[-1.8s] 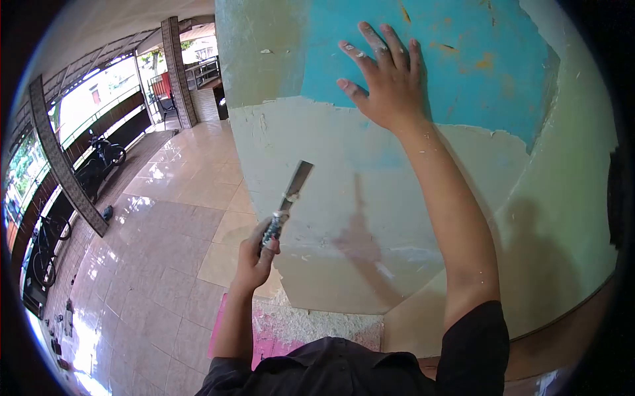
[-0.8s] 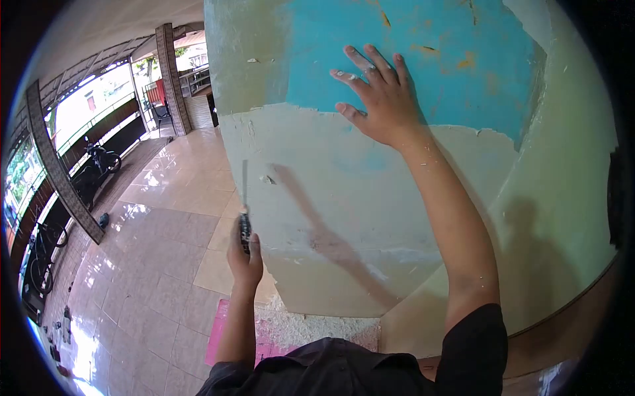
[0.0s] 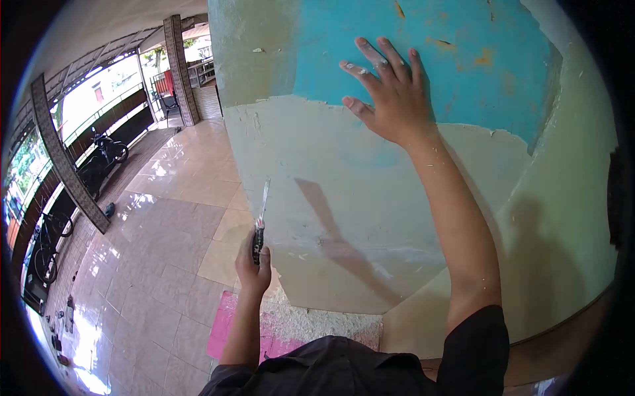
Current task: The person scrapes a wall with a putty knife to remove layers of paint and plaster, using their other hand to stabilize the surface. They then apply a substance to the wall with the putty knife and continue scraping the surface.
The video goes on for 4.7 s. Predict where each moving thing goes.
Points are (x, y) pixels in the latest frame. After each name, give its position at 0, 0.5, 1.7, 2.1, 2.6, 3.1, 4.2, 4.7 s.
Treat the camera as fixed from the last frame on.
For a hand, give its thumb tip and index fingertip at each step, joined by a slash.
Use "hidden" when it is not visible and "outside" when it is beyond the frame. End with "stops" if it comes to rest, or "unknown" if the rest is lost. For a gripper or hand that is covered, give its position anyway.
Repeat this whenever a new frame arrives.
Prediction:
putty knife with black and orange handle: (261, 222) (285, 202) (501, 182) (497, 168) (509, 168) (514, 165) (526, 158) (506, 135)
left hand: (268, 249)/(257, 229) (278, 232)/(281, 215) (455, 61)/(468, 33) stops
right hand: (349, 99)/(347, 66) (357, 116)/(361, 90) (492, 195)/(507, 169) (487, 190)/(498, 162) (504, 188)/(510, 164) (507, 185)/(515, 160) (528, 170)/(538, 150) (504, 148)/(512, 137)

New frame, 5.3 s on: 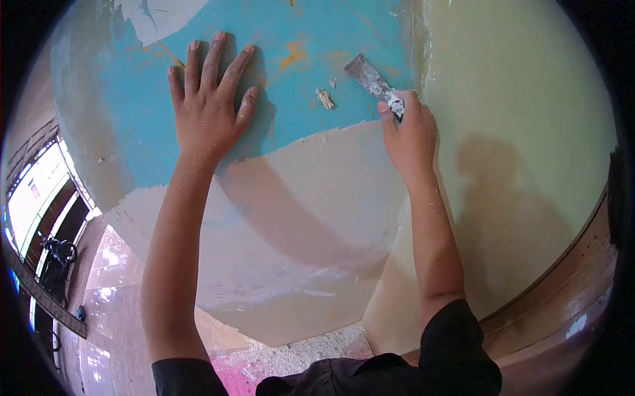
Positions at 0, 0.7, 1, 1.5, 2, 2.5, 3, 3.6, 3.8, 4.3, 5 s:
putty knife with black and orange handle: (387, 95) (354, 131) (351, 129) (302, 142) (333, 71) outside outside outside outside outside outside
right hand: (382, 107)/(397, 97) (362, 143)/(375, 127) (359, 142)/(374, 131) (313, 165)/(324, 147) (343, 103)/(358, 74) (360, 14)/outside outside (323, 8)/outside (316, 1)/outside outside (316, 16)/outside

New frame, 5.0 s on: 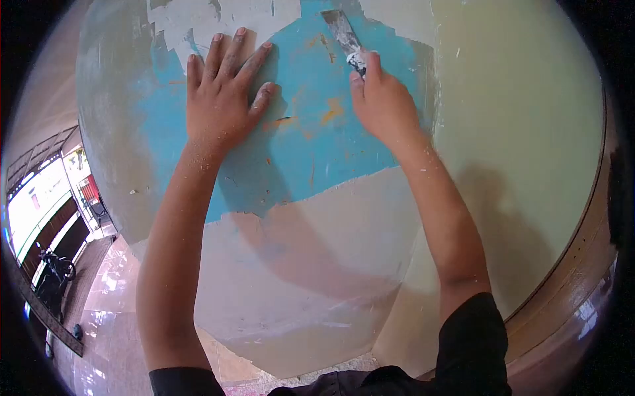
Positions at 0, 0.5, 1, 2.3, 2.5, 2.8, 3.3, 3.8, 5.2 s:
putty knife with black and orange handle: (353, 53) (360, 18) (343, 17) (349, 9) (344, 23) (349, 45) (360, 115) (309, 152) (200, 178)
left hand: (266, 83)/(267, 46) (245, 68)/(250, 31) (227, 58)/(227, 23) (225, 73)/(223, 36) (223, 87)/(221, 50) unknown
right hand: (354, 76)/(367, 58) (362, 39)/(376, 26) (347, 43)/(359, 29) (349, 29)/(365, 17) (349, 46)/(360, 31) (352, 75)/(363, 54) (362, 140)/(369, 118) (338, 164)/(321, 173) (330, 107)/(341, 96)

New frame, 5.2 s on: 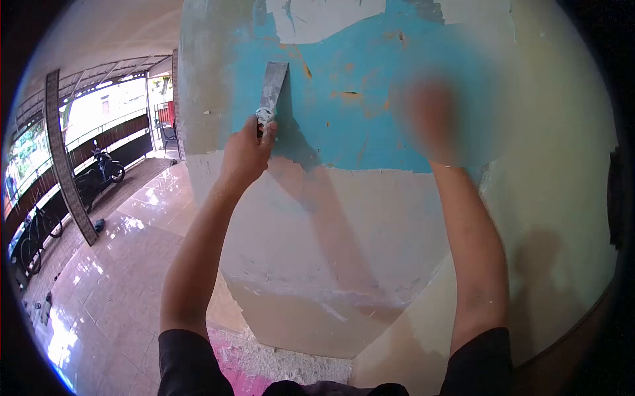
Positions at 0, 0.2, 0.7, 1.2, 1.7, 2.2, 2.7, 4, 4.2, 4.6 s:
putty knife with black and orange handle: (267, 110) (260, 101) (258, 97) (244, 30) (244, 17) (244, 14) outside (223, 2) outside outside
left hand: (273, 123)/(261, 136) (266, 110)/(259, 127) (259, 115)/(256, 117) (240, 44)/(236, 25) (247, 26)/(241, 17) (242, 28)/(237, 15) (239, 6)/(239, 4) outside outside outside
right hand: (399, 86)/(412, 80) (402, 88)/(409, 84) (399, 56)/(401, 53) stops

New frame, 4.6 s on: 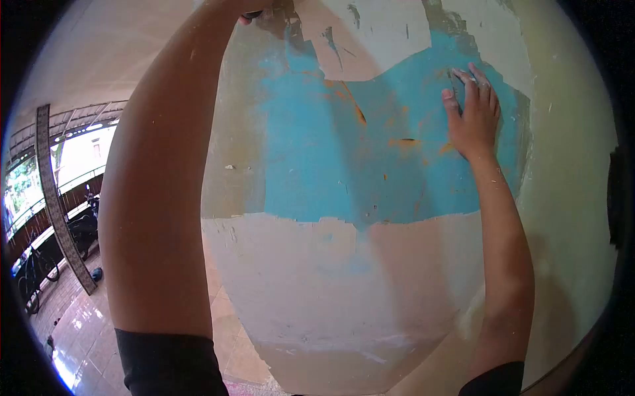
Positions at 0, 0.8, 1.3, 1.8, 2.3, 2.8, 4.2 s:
putty knife with black and orange handle: (252, 13) (247, 50) (232, 246) (242, 215) (218, 189) (238, 236) (469, 272)
left hand: outside/(276, 4) (248, 53)/(237, 27) (238, 263)/(220, 230) (247, 239)/(227, 201) (226, 209)/(208, 179) (244, 256)/(229, 218) (384, 163)/(400, 128)
right hand: (447, 94)/(457, 72) (450, 94)/(455, 69) (449, 94)/(455, 68) (449, 95)/(455, 68) (449, 95)/(456, 68) (457, 117)/(468, 87) (466, 303)/(472, 285)

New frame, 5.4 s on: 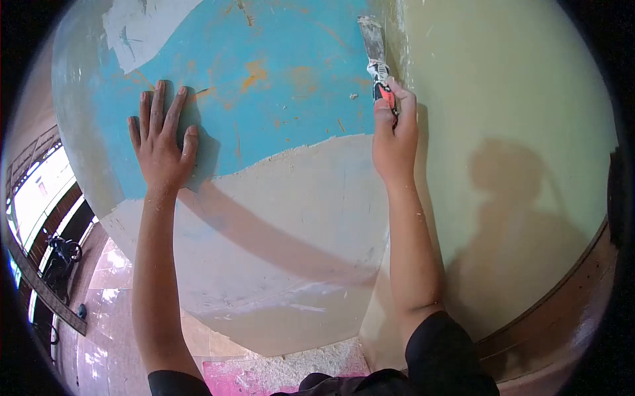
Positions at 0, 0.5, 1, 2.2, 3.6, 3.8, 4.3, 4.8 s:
putty knife with black and orange handle: (378, 67) (387, 42) (388, 37) (367, 29) (187, 108) (173, 122) (161, 113) (150, 119)
right hand: (380, 105)/(388, 86) (392, 67)/(398, 54) (396, 61)/(400, 47) (380, 59)/(379, 41) (196, 156)/(202, 126) (181, 169)/(184, 137) (169, 159)/(173, 126) (157, 166)/(162, 133)

